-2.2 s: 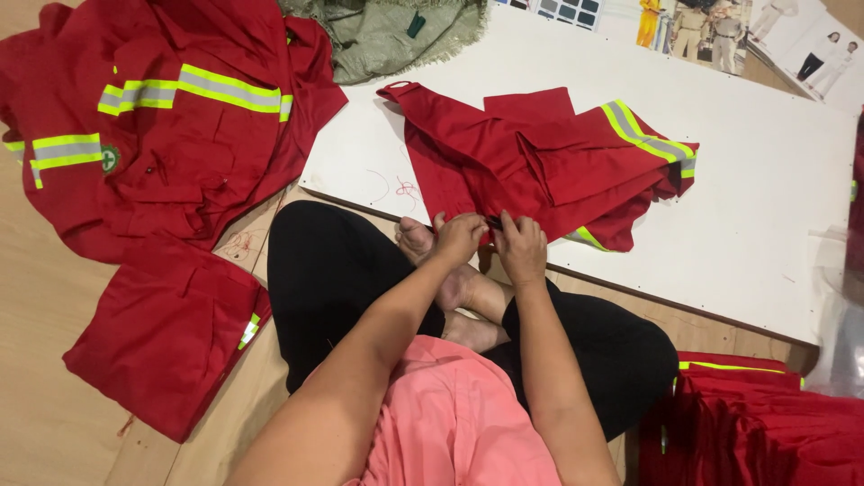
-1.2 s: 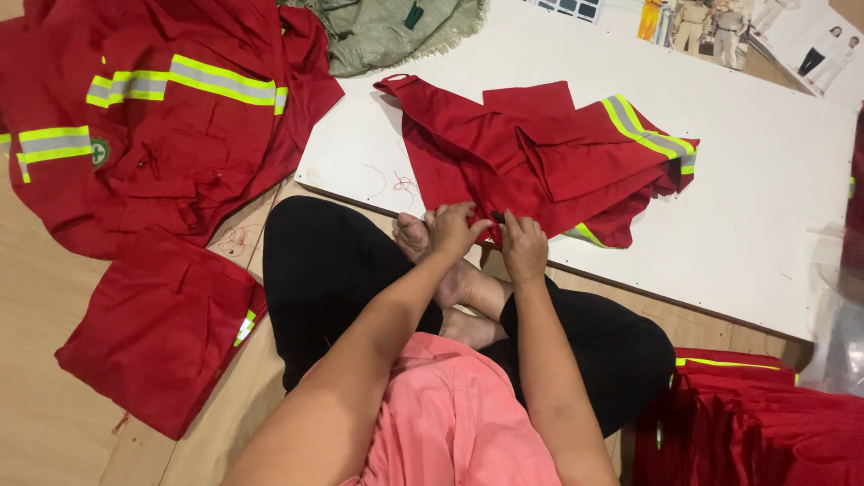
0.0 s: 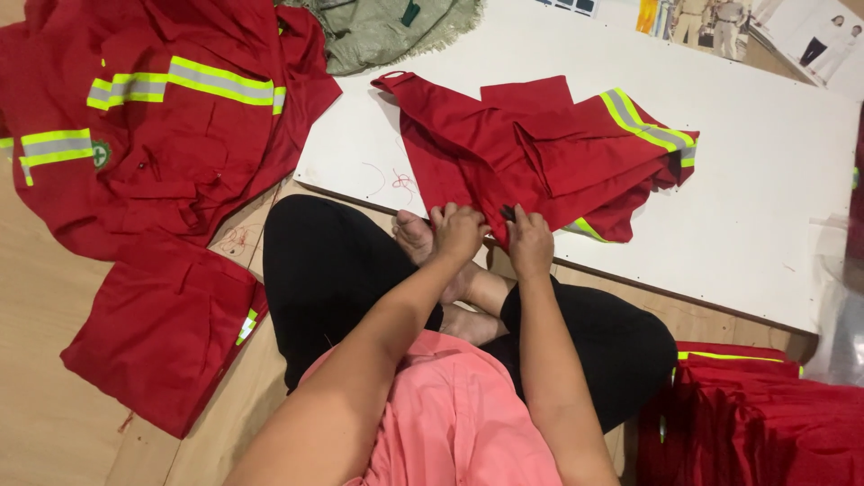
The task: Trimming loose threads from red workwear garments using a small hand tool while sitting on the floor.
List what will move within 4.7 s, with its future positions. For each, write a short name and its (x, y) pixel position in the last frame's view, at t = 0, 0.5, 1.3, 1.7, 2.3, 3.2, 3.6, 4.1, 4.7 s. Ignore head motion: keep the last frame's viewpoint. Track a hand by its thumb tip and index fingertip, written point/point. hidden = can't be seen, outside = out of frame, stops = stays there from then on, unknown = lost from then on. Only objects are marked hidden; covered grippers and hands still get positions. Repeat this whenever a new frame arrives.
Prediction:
small black thread snips: (509, 213) (502, 222) (515, 217) (529, 221) (525, 222) (465, 198) (466, 200) (484, 200) (469, 208)
left hand: (486, 226)/(482, 221) (485, 222)/(485, 223) (470, 212)/(472, 214) (458, 204)/(455, 200) (437, 189)/(432, 179) (435, 194)/(436, 194) (443, 194)/(443, 195) (433, 185)/(433, 183) (392, 162)/(399, 160)
right hand: (508, 223)/(517, 205) (505, 232)/(510, 213) (515, 227)/(520, 215) (512, 227)/(534, 214) (509, 229)/(530, 218) (463, 215)/(475, 197) (465, 217)/(475, 203) (482, 210)/(488, 198) (471, 223)/(476, 206)

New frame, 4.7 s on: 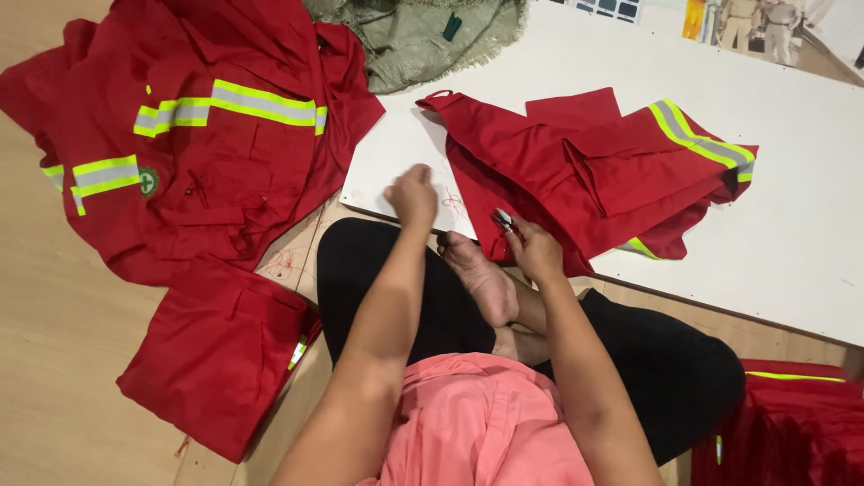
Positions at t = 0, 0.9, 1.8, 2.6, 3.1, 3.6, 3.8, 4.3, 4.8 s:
red work trousers with reflective stripes: (579, 170) (574, 175) (575, 175) (576, 176) (575, 174) (572, 177) (572, 177) (571, 184) (575, 188)
small black thread snips: (505, 221) (510, 221) (511, 222) (510, 221) (481, 222) (478, 225) (476, 226) (485, 231) (484, 204)
left hand: (427, 180)/(434, 177) (458, 189)/(415, 158) (460, 203)/(454, 192) (462, 222)/(460, 205) (464, 213)/(462, 214) (463, 213)/(463, 217) (463, 213)/(464, 217) (456, 194)/(447, 173) (457, 193)/(460, 193)
right hand: (508, 236)/(512, 220) (513, 236)/(519, 218) (511, 236)/(518, 219) (510, 235)/(515, 218) (491, 232)/(491, 212) (492, 233)/(488, 214) (492, 234)/(488, 215) (490, 243)/(494, 225) (489, 217)/(493, 200)

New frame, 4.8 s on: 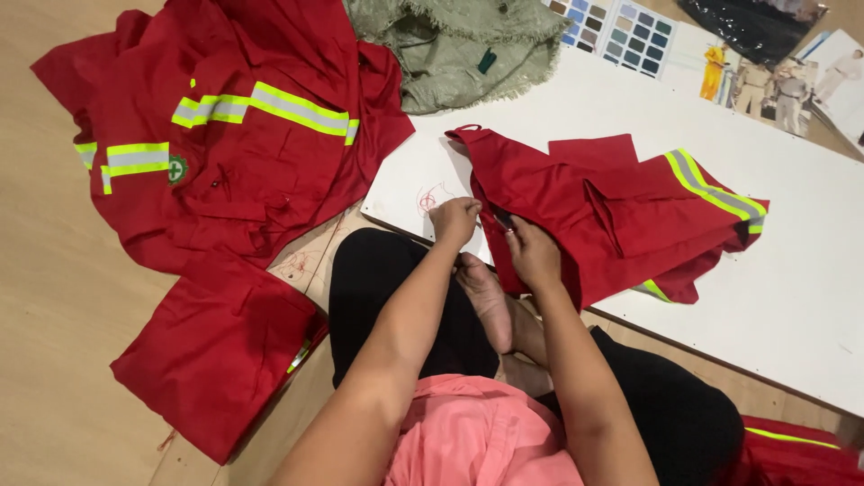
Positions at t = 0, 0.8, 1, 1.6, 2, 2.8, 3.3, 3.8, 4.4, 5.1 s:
small black thread snips: (505, 221) (499, 211) (500, 210) (544, 229) (515, 262) (487, 162) (477, 155) (504, 222) (491, 242) (492, 191)
left hand: (477, 208)/(479, 208) (476, 212)/(478, 212) (475, 213)/(477, 214) (465, 211)/(448, 199) (471, 178)/(457, 175) (477, 180)/(478, 181) (476, 179)/(478, 182) (472, 184)/(473, 189) (475, 188)/(469, 182) (479, 190)/(476, 194)
right hand: (509, 235)/(514, 219) (501, 219)/(500, 214) (501, 219)/(501, 214) (541, 241)/(541, 230) (519, 275)/(522, 259) (494, 177)/(496, 157) (484, 165)/(484, 150) (504, 234)/(506, 217) (496, 256)/(499, 238) (491, 206)/(500, 190)

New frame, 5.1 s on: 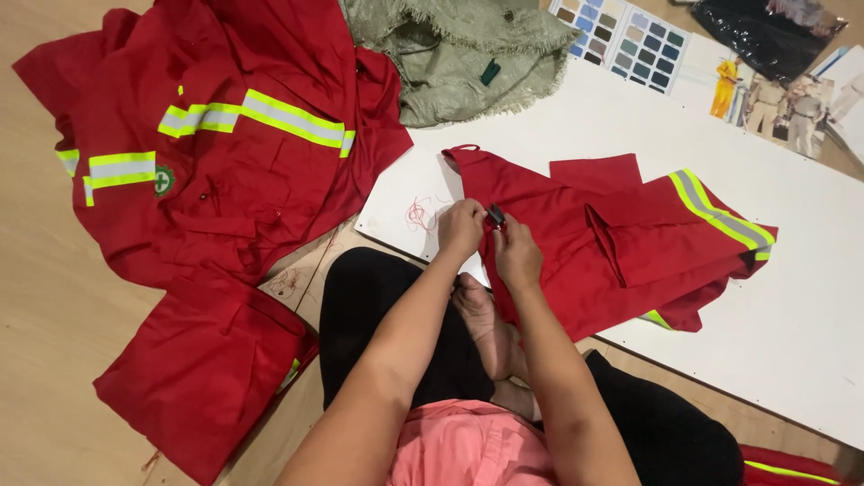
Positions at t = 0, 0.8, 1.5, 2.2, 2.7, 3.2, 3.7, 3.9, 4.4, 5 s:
small black thread snips: (497, 217) (509, 219) (489, 233) (486, 231) (493, 262) (494, 271) (519, 243) (514, 226) (507, 226) (506, 266)
left hand: (483, 215)/(480, 219) (470, 214)/(467, 219) (466, 226)/(466, 228) (465, 228)/(464, 232) (446, 197)/(441, 183) (494, 220)/(493, 218) (493, 218)/(491, 221) (493, 217)/(492, 220) (495, 214)/(492, 220) (428, 183)/(425, 181)
right hand: (495, 233)/(505, 217) (505, 235)/(513, 221) (491, 250)/(497, 231) (490, 247)/(495, 229) (497, 276)/(502, 257) (498, 287)/(503, 266) (515, 260)/(522, 244) (513, 243)/(521, 227) (510, 243)/(515, 229) (490, 286)/(514, 262)

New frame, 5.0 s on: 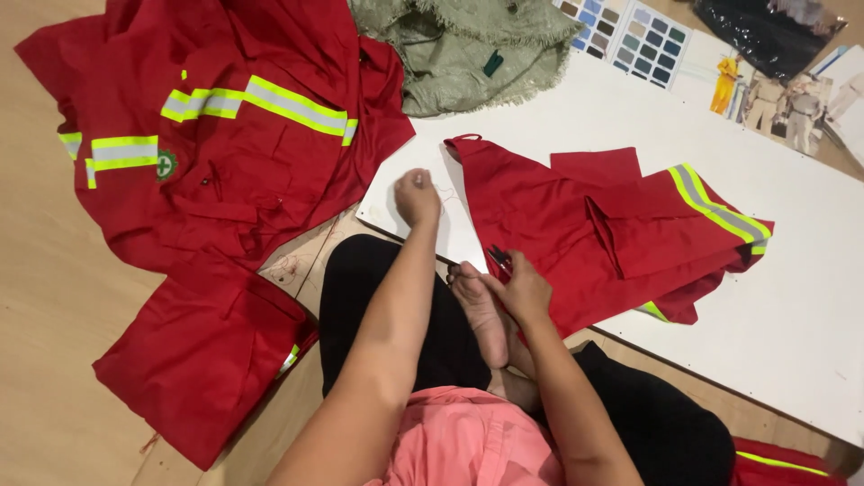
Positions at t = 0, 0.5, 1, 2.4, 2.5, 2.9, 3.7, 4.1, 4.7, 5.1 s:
red work trousers with reflective stripes: (601, 234) (642, 246) (662, 232) stops
small black thread snips: (501, 258) (560, 295) (625, 301) (521, 238) (515, 236) (505, 228) (533, 237) (551, 239) (553, 236) (540, 227)
left hand: (424, 176)/(421, 174) (483, 191)/(483, 203) (487, 223)/(486, 229) (494, 207)/(491, 212) (494, 209)/(490, 214) (498, 214)/(494, 220) (498, 222)/(494, 226) (506, 230)/(505, 228) (515, 239)/(513, 243) (506, 233)/(509, 238)
right hand: (485, 278)/(508, 254) (556, 318)/(567, 290) (617, 315)/(631, 309) (519, 253)/(530, 243) (515, 250)/(526, 240) (506, 244)/(517, 233) (518, 251)/(538, 237) (543, 242)/(546, 245) stops

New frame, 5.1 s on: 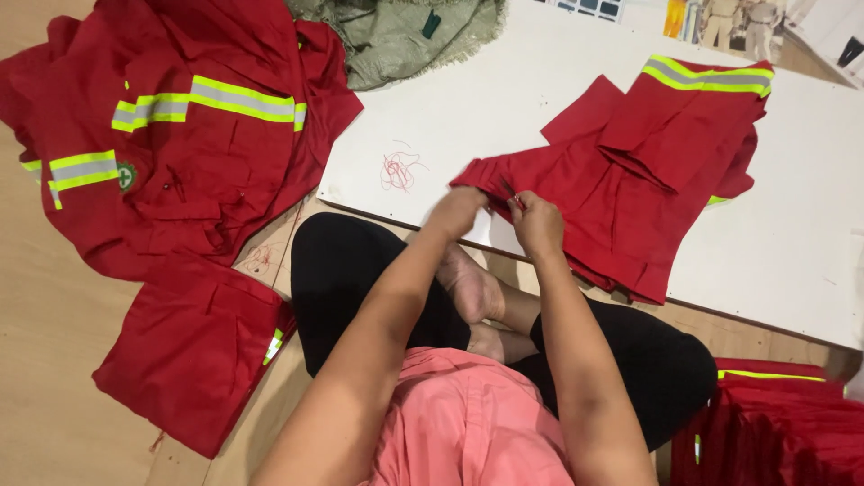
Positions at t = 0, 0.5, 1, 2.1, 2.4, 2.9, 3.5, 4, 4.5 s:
small black thread snips: (510, 193) (513, 205) (506, 206) (490, 206) (505, 220) (532, 239) (513, 240) (475, 214) (510, 182)
left hand: (478, 204)/(482, 210) (478, 202)/(473, 199) (471, 199)/(472, 200) (476, 200)/(469, 204) (429, 163)/(435, 165) (451, 192)/(455, 188) (455, 196)/(458, 196) (459, 200)/(459, 197) (480, 215)/(483, 207)
right hand: (511, 205)/(514, 206) (509, 212)/(512, 206) (522, 212)/(517, 209) (496, 216)/(501, 211) (504, 229)/(515, 215) (546, 245)/(546, 239) (523, 248)/(526, 237) (485, 201)/(493, 205) (509, 200)/(513, 195)

